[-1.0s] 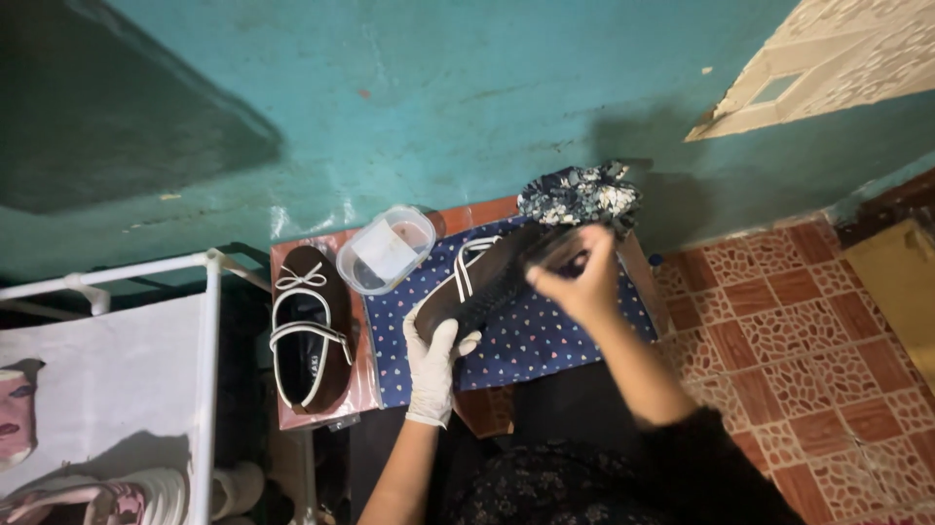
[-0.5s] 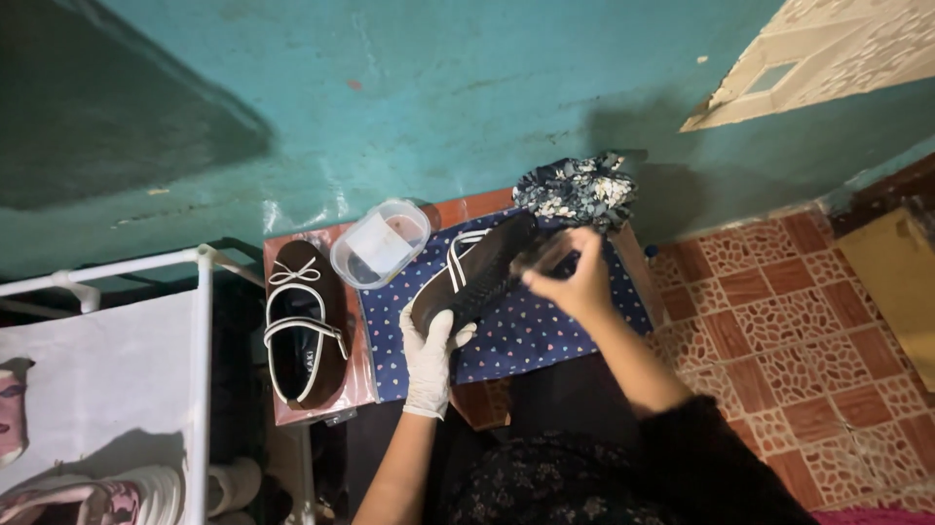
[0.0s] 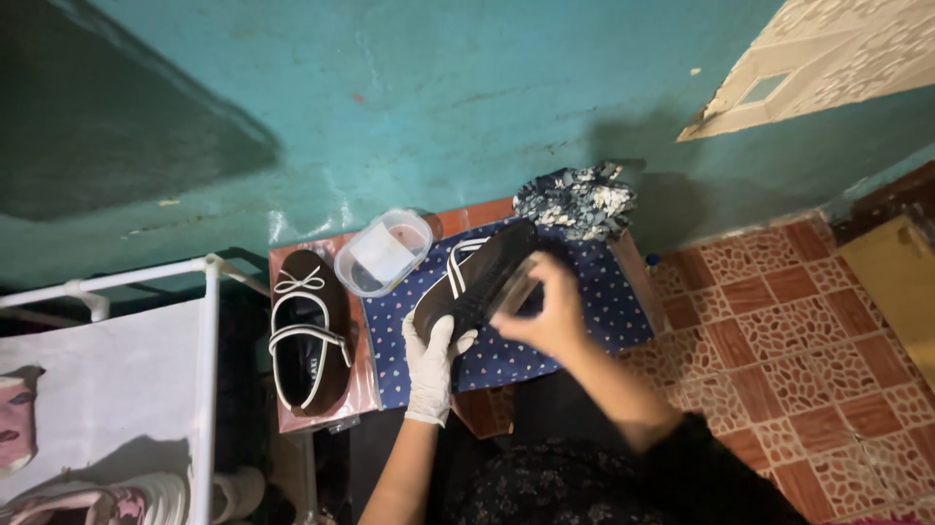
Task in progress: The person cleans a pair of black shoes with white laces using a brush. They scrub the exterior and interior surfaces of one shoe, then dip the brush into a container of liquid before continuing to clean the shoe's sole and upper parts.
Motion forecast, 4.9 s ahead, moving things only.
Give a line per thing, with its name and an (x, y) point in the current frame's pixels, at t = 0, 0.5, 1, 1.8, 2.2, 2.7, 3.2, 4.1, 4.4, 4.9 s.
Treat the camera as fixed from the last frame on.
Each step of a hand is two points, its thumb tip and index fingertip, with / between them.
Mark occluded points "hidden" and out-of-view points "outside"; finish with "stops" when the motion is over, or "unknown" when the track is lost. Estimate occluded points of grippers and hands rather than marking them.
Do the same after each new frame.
shoe brush: (514, 289) (541, 249) (544, 229) (521, 267) (537, 264) (515, 280) (521, 245) (510, 276) (509, 288) (552, 260)
right hand: (487, 317)/(523, 271) (515, 267)/(568, 231) (524, 238)/(573, 204) (505, 299)/(540, 248) (515, 289)/(557, 247) (494, 305)/(539, 260) (497, 264)/(540, 223) (483, 307)/(523, 264) (493, 319)/(528, 275) (524, 279)/(576, 249)

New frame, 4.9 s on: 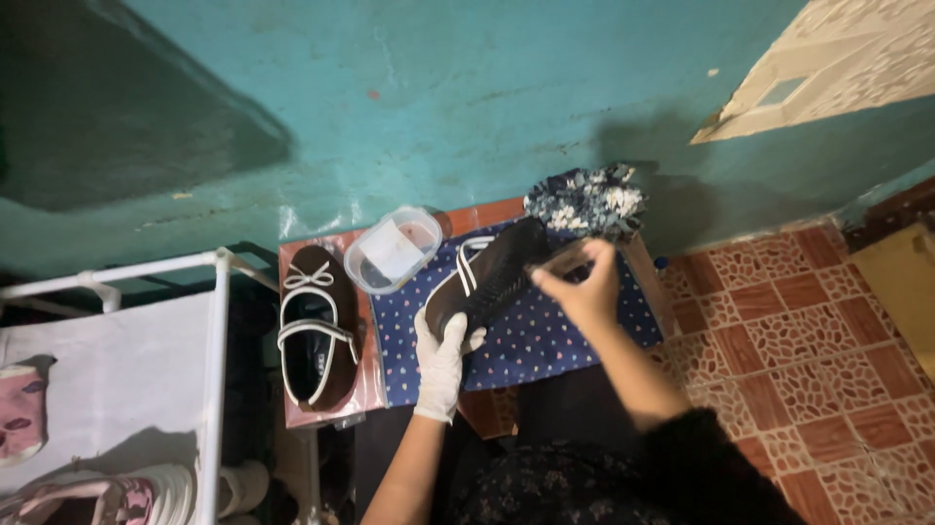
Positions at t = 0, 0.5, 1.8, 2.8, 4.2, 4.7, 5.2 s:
shoe brush: (562, 262) (543, 239) (551, 247) (542, 252) (533, 270) (547, 227) (560, 236)
right hand: (534, 280)/(587, 251) (519, 252)/(571, 221) (532, 259)/(579, 226) (517, 270)/(569, 230) (510, 294)/(550, 257) (528, 232)/(574, 203) (539, 241)/(580, 214)

